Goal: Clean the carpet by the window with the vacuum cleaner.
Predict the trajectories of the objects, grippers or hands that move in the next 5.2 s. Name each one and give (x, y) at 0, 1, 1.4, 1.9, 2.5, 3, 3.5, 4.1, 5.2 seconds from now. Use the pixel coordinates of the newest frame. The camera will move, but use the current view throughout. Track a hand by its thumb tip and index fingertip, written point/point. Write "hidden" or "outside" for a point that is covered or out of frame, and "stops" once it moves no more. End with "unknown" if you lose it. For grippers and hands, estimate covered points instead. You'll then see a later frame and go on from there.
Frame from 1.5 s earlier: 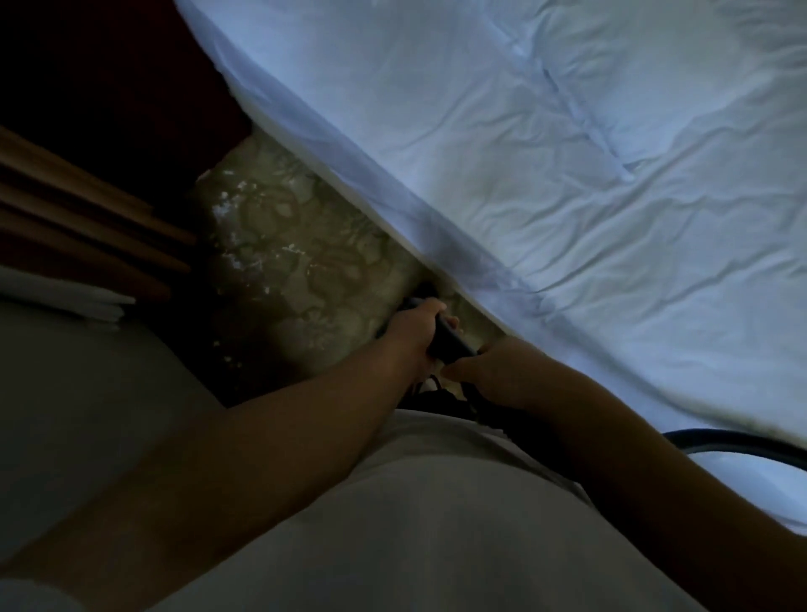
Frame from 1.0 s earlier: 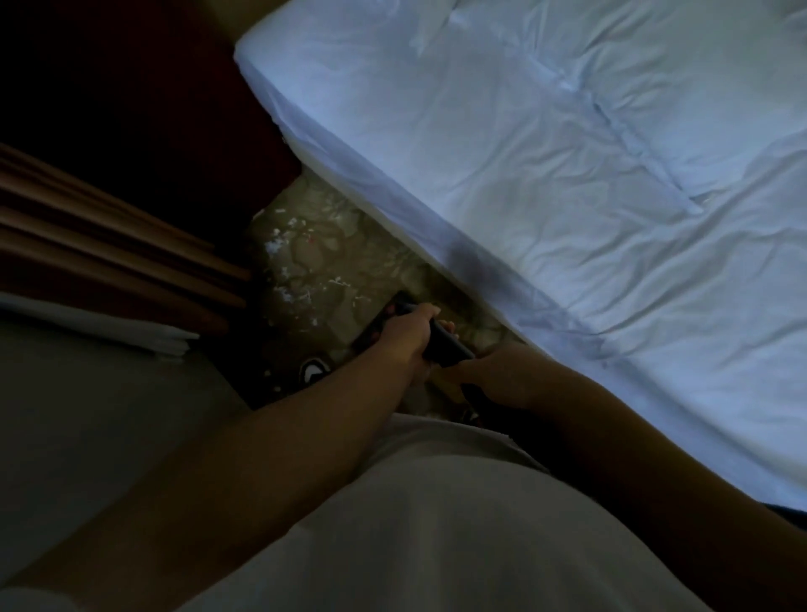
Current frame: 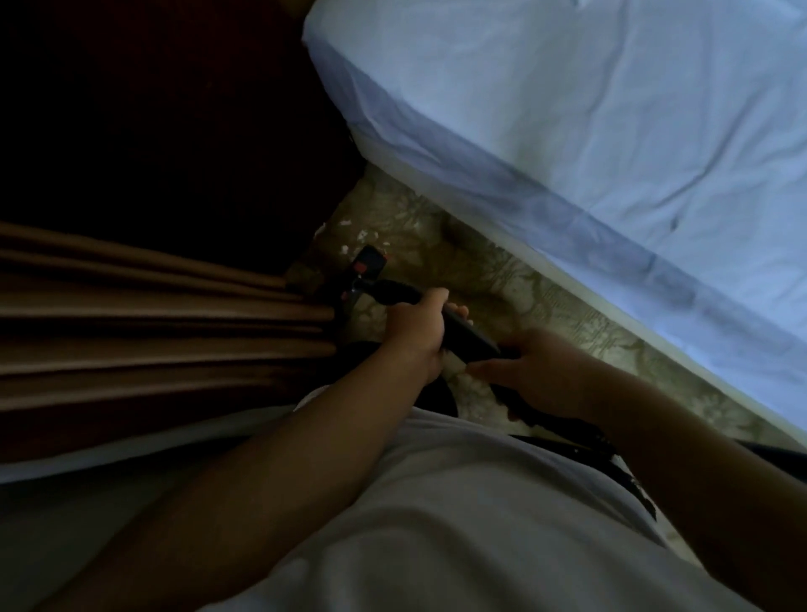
black vacuum wand with floor nozzle and hose: (451, 331) (686, 462) outside outside (497, 450) (476, 432) (655, 598) outside (524, 286)
left hand: (446, 300)/(445, 309) (659, 406)/(671, 427) outside outside (482, 404)/(482, 411) (457, 396)/(461, 402) (595, 540)/(606, 546) outside (518, 245)/(507, 254)
right hand: (468, 367)/(486, 379) (717, 521)/(736, 535) outside outside (532, 508)/(551, 500) (501, 479)/(525, 476) outside outside (547, 337)/(573, 346)

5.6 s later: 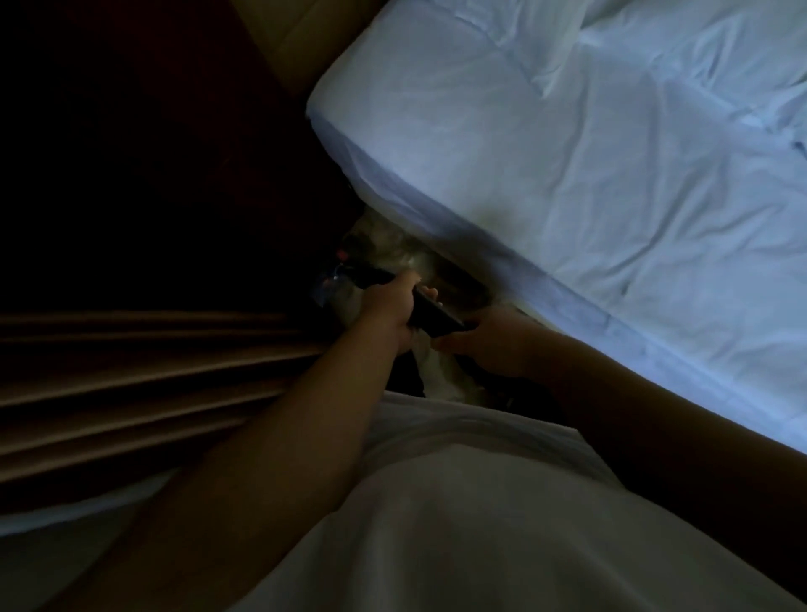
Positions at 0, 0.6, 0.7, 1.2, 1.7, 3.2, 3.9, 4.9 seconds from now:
black vacuum wand with floor nozzle and hose: (425, 310) (389, 266) (400, 264) (526, 316) (713, 467) (425, 277) (447, 405) outside
left hand: (419, 281)/(418, 288) (390, 251)/(392, 256) (405, 249)/(405, 252) (529, 296)/(529, 298) (712, 438)/(724, 453) (427, 260)/(427, 262) (433, 382)/(440, 387) outside
right hand: (437, 338)/(457, 354) (392, 287)/(413, 300) (407, 283)/(427, 296) (533, 345)/(550, 365) (722, 513)/(742, 559) (436, 299)/(451, 311) (464, 423)/(484, 425) outside

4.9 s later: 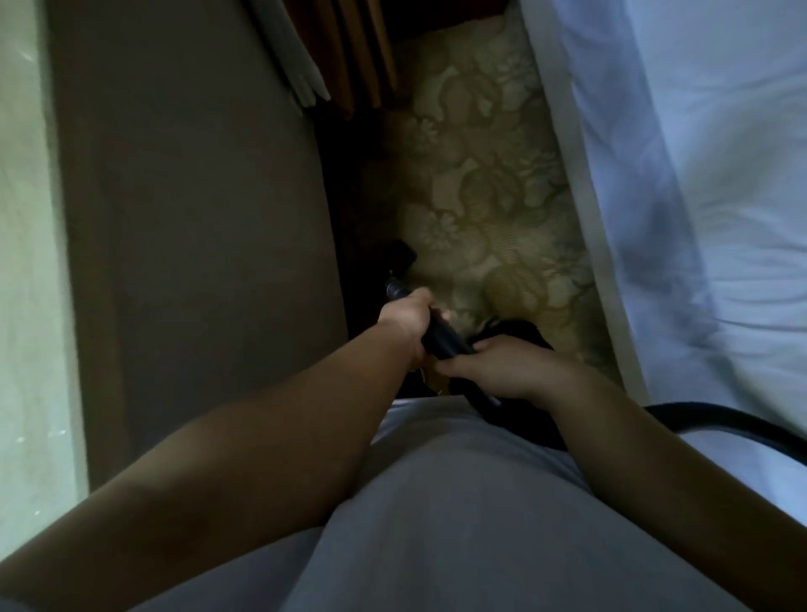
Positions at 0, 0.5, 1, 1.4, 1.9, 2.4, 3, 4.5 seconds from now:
black vacuum wand with floor nozzle and hose: (436, 334) (548, 520) outside outside outside (552, 503) (486, 522) outside
left hand: (436, 301)/(441, 307) (535, 469)/(536, 474) outside outside (685, 552)/(665, 547) (555, 450)/(550, 458) (472, 461)/(476, 467) outside
right hand: (433, 365)/(456, 380) (563, 585)/(577, 582) outside outside outside (548, 560)/(555, 570) (486, 601)/(488, 587) outside

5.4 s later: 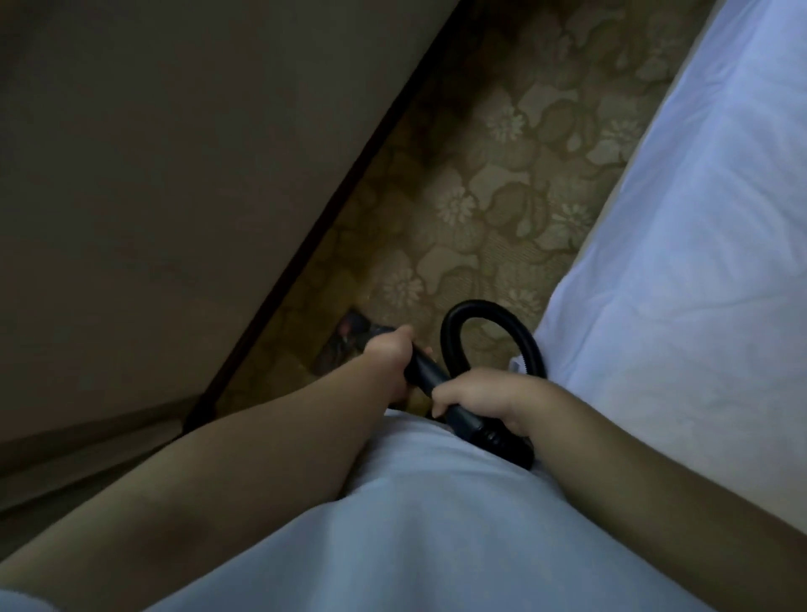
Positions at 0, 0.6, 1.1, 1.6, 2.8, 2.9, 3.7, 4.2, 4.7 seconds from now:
black vacuum wand with floor nozzle and hose: (420, 367) (352, 440) (243, 482) (299, 464) (517, 390) (486, 359) (342, 302) (414, 519) outside
left hand: (414, 329)/(424, 344) (339, 408)/(349, 409) (239, 443)/(245, 448) (301, 431)/(302, 437) (532, 367)/(527, 379) (503, 336)/(500, 345) (351, 272)/(356, 282) (430, 469)/(426, 482) (430, 567)/(433, 577)
right hand: (433, 413)/(439, 416) (378, 497)/(390, 480) (257, 529)/(264, 521) (314, 521)/(326, 513) (499, 447)/(501, 452) (467, 412)/(471, 416) (327, 346)/(336, 350) (404, 609)/(410, 604) outside

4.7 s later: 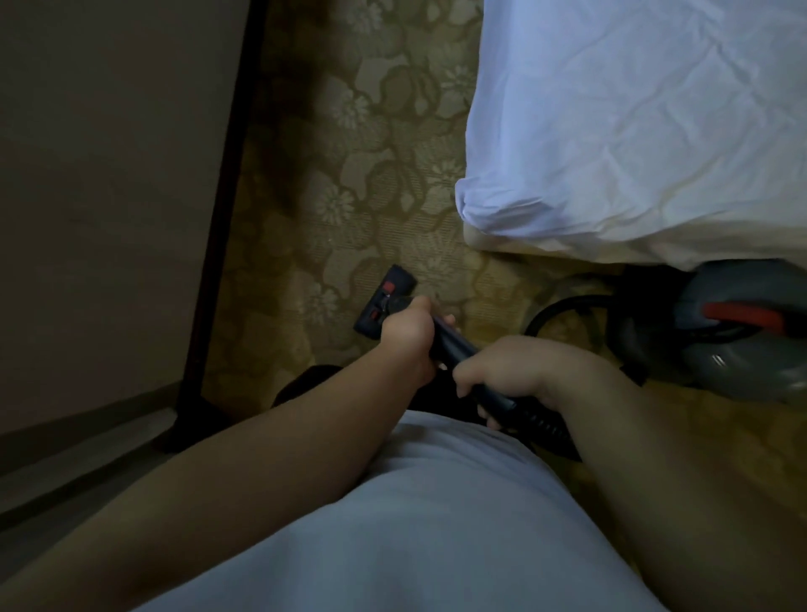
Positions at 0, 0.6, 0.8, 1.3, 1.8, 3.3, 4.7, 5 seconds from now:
black vacuum wand with floor nozzle and hose: (445, 343) (254, 294) (211, 289) (190, 287) (360, 379) (379, 249) outside outside
left hand: (438, 304)/(445, 314) (258, 253)/(265, 264) (222, 249)/(228, 261) (199, 257)/(209, 264) (365, 348)/(362, 352) (409, 235)/(407, 238) outside outside
right hand: (462, 394)/(472, 395) (237, 343)/(259, 345) (187, 336)/(213, 336) (172, 329)/(195, 337) (354, 439)/(366, 433) (337, 274)/(332, 297) outside outside

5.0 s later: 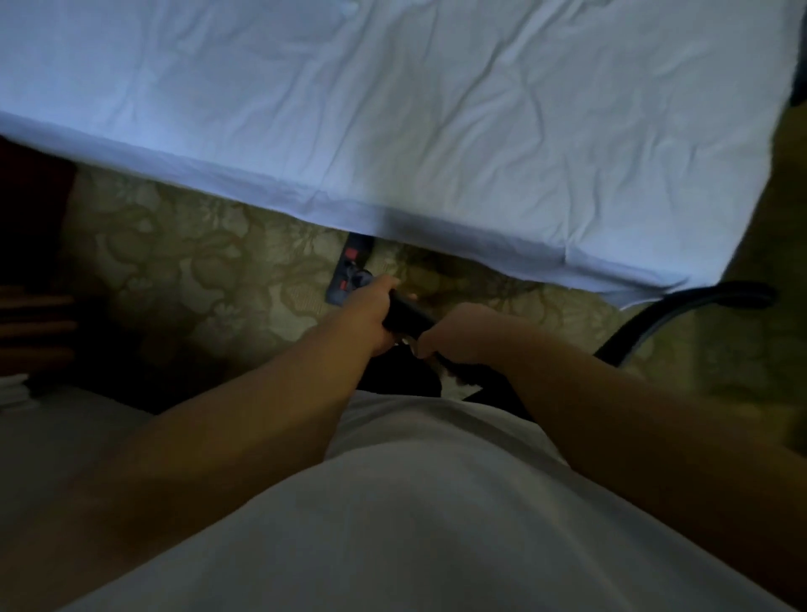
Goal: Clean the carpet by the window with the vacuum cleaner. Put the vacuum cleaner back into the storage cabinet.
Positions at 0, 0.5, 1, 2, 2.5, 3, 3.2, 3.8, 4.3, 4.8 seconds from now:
black vacuum wand with floor nozzle and hose: (403, 315) (781, 433) outside outside outside outside outside outside outside outside
left hand: (405, 286)/(402, 297) (785, 402)/(776, 410) outside outside outside outside outside outside outside outside
right hand: (417, 353)/(438, 351) outside outside outside outside outside outside outside outside outside

